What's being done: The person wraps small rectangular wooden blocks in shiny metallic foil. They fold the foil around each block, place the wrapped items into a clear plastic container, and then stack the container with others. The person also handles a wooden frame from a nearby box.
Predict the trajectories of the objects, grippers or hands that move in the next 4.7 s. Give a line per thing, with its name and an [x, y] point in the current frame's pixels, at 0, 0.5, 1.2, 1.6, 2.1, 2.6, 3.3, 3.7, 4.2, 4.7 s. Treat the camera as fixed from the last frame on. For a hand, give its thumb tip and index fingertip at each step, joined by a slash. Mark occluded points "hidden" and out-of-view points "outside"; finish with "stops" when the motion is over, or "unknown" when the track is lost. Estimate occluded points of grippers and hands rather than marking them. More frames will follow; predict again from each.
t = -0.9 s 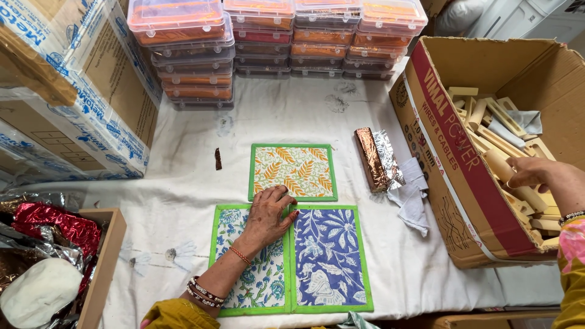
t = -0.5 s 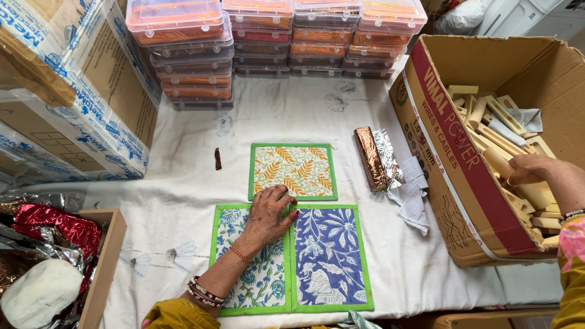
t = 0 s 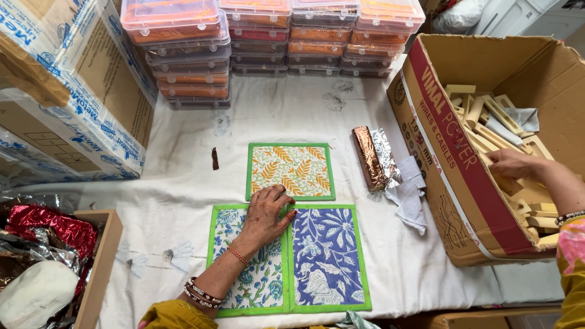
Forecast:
rounded cream wooden block: [507, 182] [507, 182] [506, 127] [512, 178] [516, 168] [483, 91] hidden hidden hidden hidden
right hand: [484, 168]/[484, 162] [473, 164]/[468, 161] [495, 144]/[504, 138] [488, 177]/[483, 173] [497, 169]/[499, 169] [512, 112]/[515, 100] [492, 43]/[523, 11] [474, 92]/[488, 68] [457, 127]/[475, 110] [465, 131]/[467, 131]

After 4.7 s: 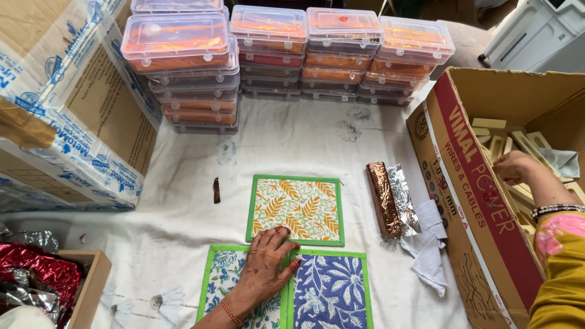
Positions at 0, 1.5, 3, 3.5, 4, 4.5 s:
cream wooden mould pieces: hidden [329, 238] [296, 246] [301, 244] [302, 245] [312, 222]
left hand: [300, 264]/[295, 248] [279, 255]/[264, 226] [293, 257]/[288, 222] [295, 258]/[287, 216] [289, 253]/[290, 226] [285, 237]/[262, 208]
right hand: [488, 173]/[489, 172] [336, 234]/[331, 226] [289, 256]/[291, 230] [301, 236]/[298, 224] [294, 253]/[289, 236] [308, 234]/[314, 218]

